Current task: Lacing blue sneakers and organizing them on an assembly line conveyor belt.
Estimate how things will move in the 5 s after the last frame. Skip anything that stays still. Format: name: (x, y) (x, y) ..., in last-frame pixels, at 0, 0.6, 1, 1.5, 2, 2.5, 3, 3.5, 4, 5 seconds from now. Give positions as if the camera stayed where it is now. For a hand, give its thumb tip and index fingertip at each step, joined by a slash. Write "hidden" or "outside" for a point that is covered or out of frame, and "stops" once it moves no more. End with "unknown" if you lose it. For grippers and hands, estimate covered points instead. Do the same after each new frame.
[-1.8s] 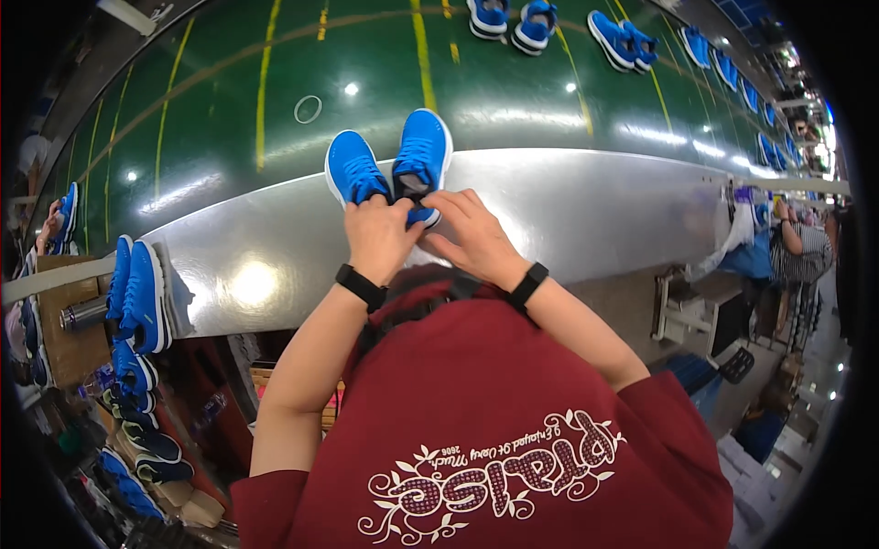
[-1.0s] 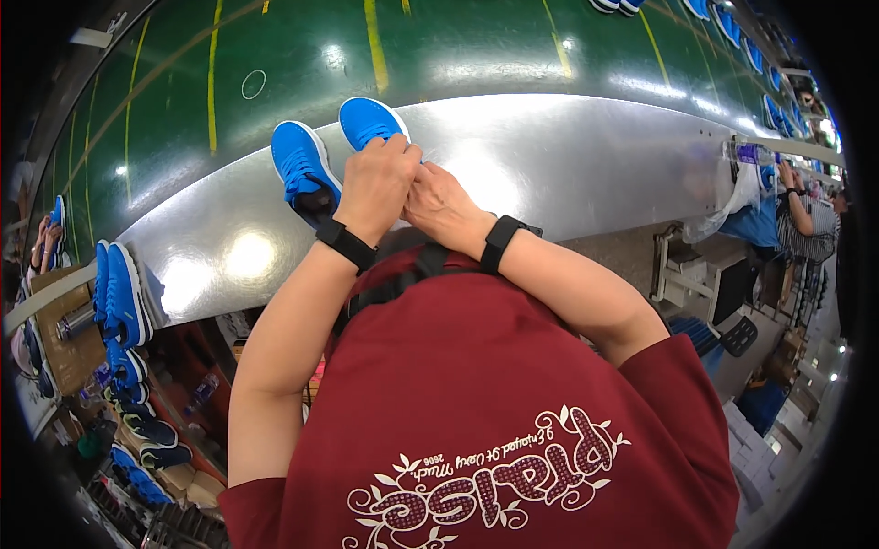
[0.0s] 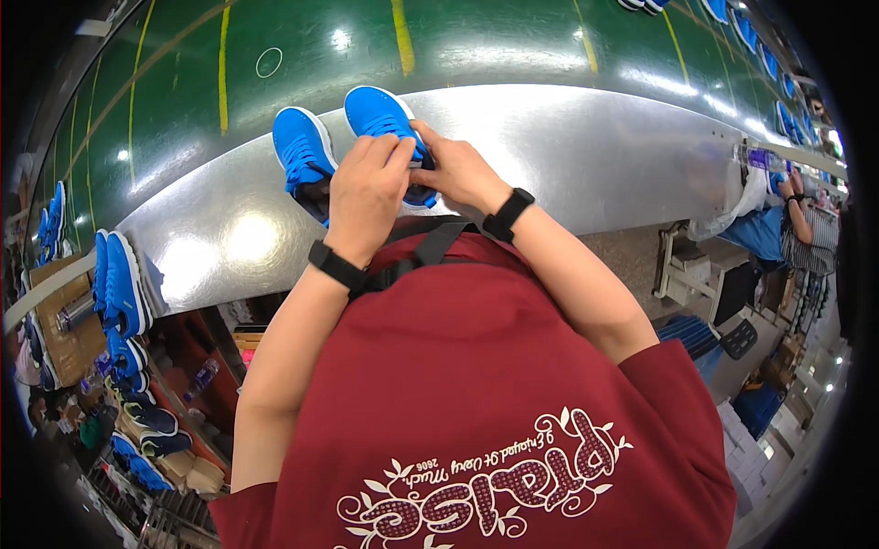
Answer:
blue sneaker with white sole: (389, 135) (396, 137) (404, 149) (410, 136) stops
left hand: (405, 170)/(410, 145) (415, 179)/(420, 171) (316, 195)/(286, 167) (319, 183)/(309, 162) (329, 203)/(333, 180) (338, 207)/(295, 166) (343, 193)/(294, 147) (344, 197)/(299, 148) (346, 192)/(299, 148) (302, 182)/(303, 167)
right hand: (416, 171)/(417, 124) (415, 173)/(430, 134) (406, 176)/(433, 136) (392, 167)/(384, 127) (350, 182)/(348, 146) (355, 188)/(353, 158) (337, 156)/(332, 140) (344, 163)/(309, 127) (358, 207)/(332, 155) (359, 191)/(353, 139)

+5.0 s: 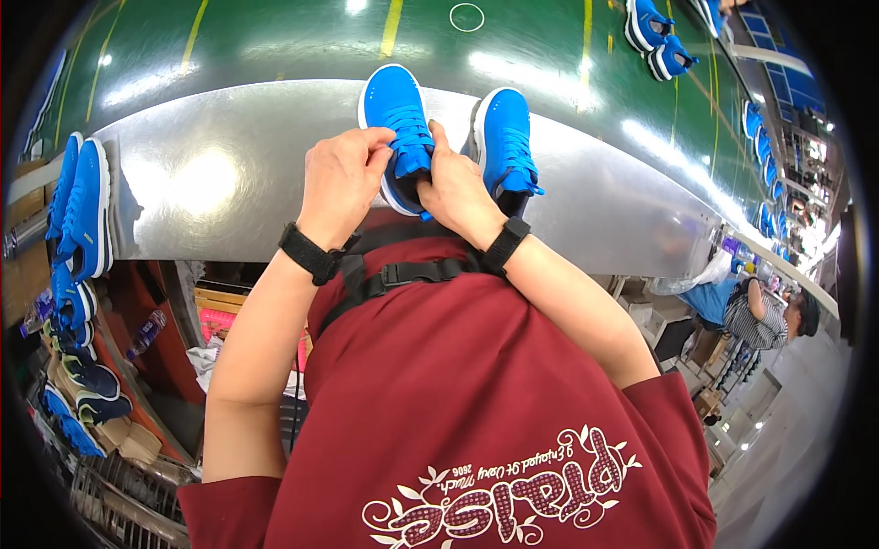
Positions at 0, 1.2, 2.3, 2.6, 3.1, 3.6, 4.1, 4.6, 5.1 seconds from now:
blue sneaker with white sole: (400, 135) (407, 133) (413, 127) (413, 126) (438, 132) (550, 155) (615, 100) (622, 3) (622, 3)
blue sneaker with white sole: (507, 151) (507, 151) (507, 151) (507, 151) (507, 151) (565, 173) (636, 128) (661, 32) (661, 32)
left hand: (385, 151)/(388, 134) (367, 161)/(384, 133) (374, 166)/(396, 134) (390, 183)/(398, 138) (415, 209)/(444, 164) (496, 229)/(527, 197) (575, 158)/(567, 123) (587, 64)/(591, 41) (455, 186)/(450, 161)
right hand: (431, 179)/(439, 123) (427, 177)/(431, 124) (422, 173)/(432, 122) (413, 173)/(431, 123) (557, 162)/(555, 145) (617, 201)/(637, 201) (609, 205)/(633, 204) (604, 208)/(630, 205) (619, 198)/(638, 196)

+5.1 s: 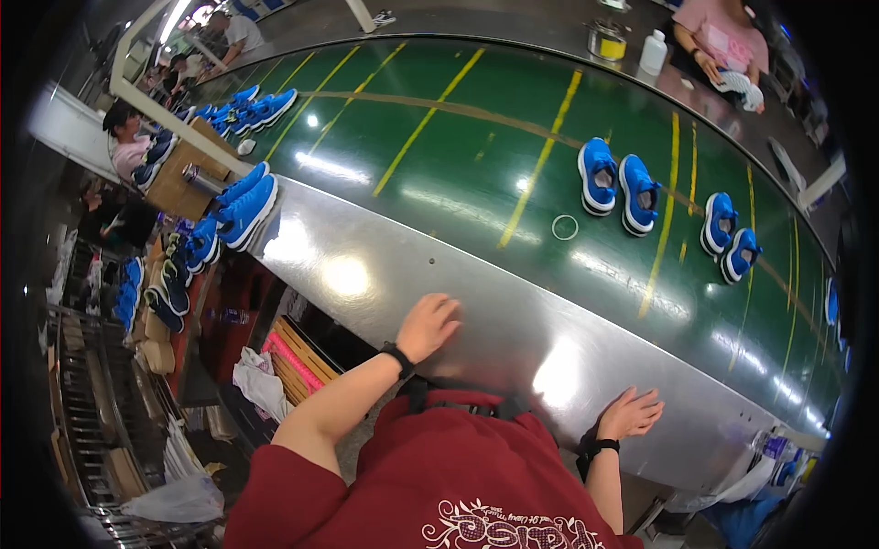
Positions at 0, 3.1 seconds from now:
left hand: (454, 323)/(455, 303) (105, 240)/(88, 215)
right hand: (633, 389)/(657, 389) (529, 307)/(548, 295)

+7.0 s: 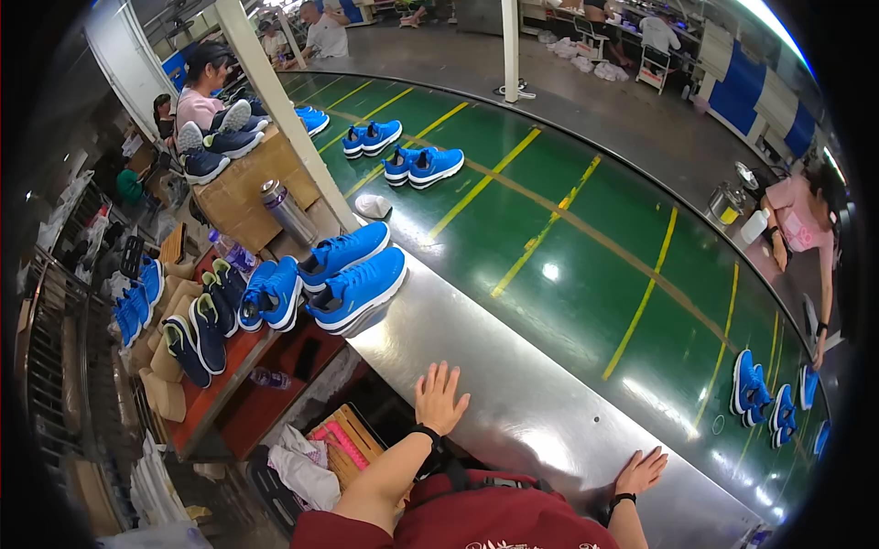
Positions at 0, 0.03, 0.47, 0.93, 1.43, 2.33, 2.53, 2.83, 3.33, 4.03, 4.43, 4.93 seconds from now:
blue sneaker with white sole: (405, 163) (405, 163) (405, 163) (405, 163) (405, 163) (405, 163) (405, 163) (419, 167) (435, 192) (549, 378) (580, 425) (619, 443)
blue sneaker with white sole: (435, 166) (435, 166) (435, 166) (435, 166) (435, 166) (435, 166) (435, 166) (445, 173) (472, 202) (589, 393) (613, 440) (657, 476)
right hand: (639, 454)/(660, 448) (639, 454)/(660, 448) (636, 452)/(656, 445) (633, 452)/(655, 446) (633, 451)/(654, 445) (628, 436)/(652, 433) (575, 417)/(602, 407) (562, 422)/(590, 410) (558, 410)/(585, 398) (561, 417)/(592, 393) (596, 449)/(614, 423) (618, 483)/(638, 463)

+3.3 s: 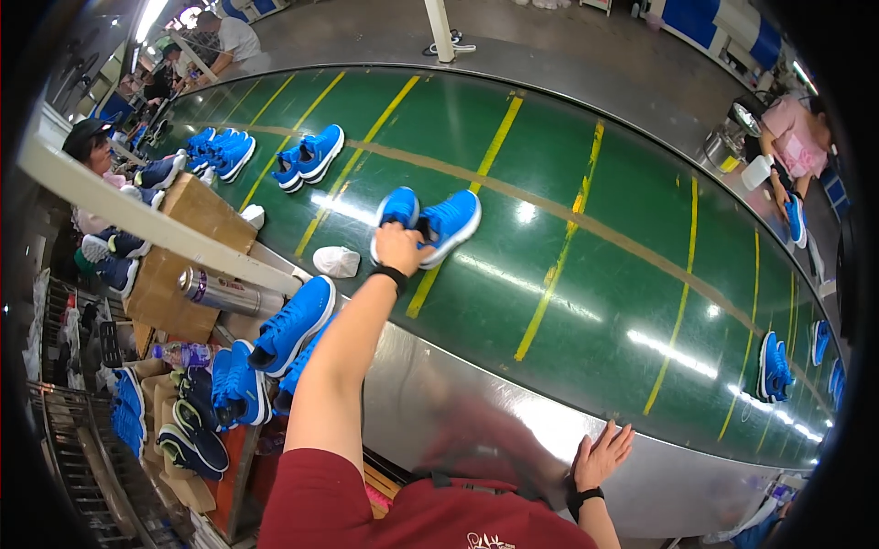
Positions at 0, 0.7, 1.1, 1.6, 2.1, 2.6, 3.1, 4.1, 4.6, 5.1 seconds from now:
blue sneaker with white sole: (396, 220) (579, 448) (613, 480) (655, 483) stops
blue sneaker with white sole: (448, 226) (620, 454) (641, 478) (680, 501) (684, 498) (676, 489) stops
left hand: (432, 251)/(418, 243) (565, 477)/(581, 466) (587, 501)/(615, 481) (642, 515)/(662, 502) (644, 518)/(655, 512) (634, 521)/(641, 511) (639, 521)/(637, 515) (640, 518)/(639, 513) (639, 521)/(639, 510) (648, 524)/(658, 514)
right hand: (587, 440)/(614, 423) (593, 464)/(623, 429) (629, 478)/(646, 451) (652, 501)/(671, 478) (662, 501)/(668, 486) (666, 495)/(666, 488) (670, 499)/(679, 483) (670, 497)/(679, 482) (655, 518)/(667, 492) (651, 513)/(670, 482)

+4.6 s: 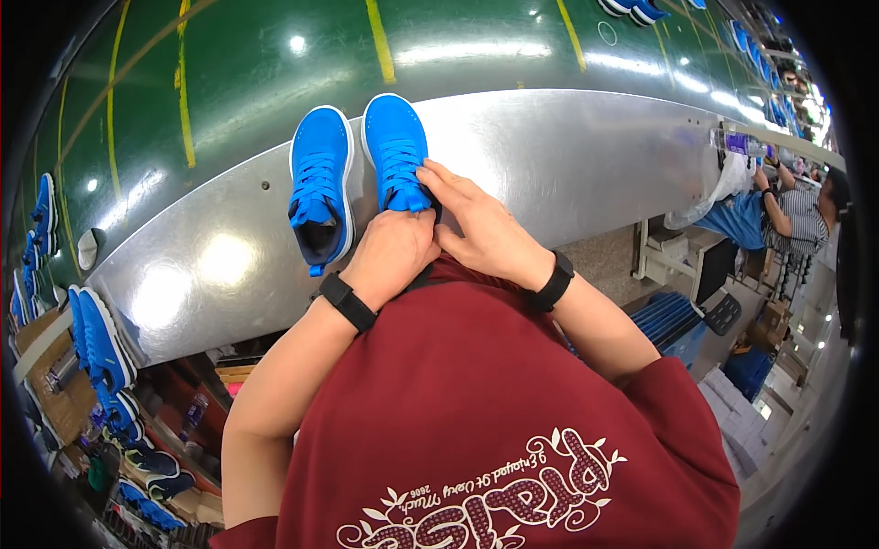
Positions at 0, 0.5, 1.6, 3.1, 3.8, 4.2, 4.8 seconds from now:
blue sneaker with white sole: (321, 185) (321, 185) (321, 185) (336, 183) (335, 186) (345, 189) (345, 189)
blue sneaker with white sole: (398, 161) (401, 164) (399, 165) (401, 169) (399, 171) (420, 166) (420, 166)
left hand: (438, 240)/(425, 225) (434, 243)/(434, 218) (386, 190)/(395, 167) (334, 217)/(308, 180) (342, 209)/(313, 174) (228, 215)/(221, 190) outside
right hand: (447, 224)/(422, 175) (432, 221)/(424, 157) (433, 205)/(429, 157) (427, 201)/(425, 147) (436, 208)/(428, 153) (480, 169)/(470, 143) (306, 478)/(263, 480)

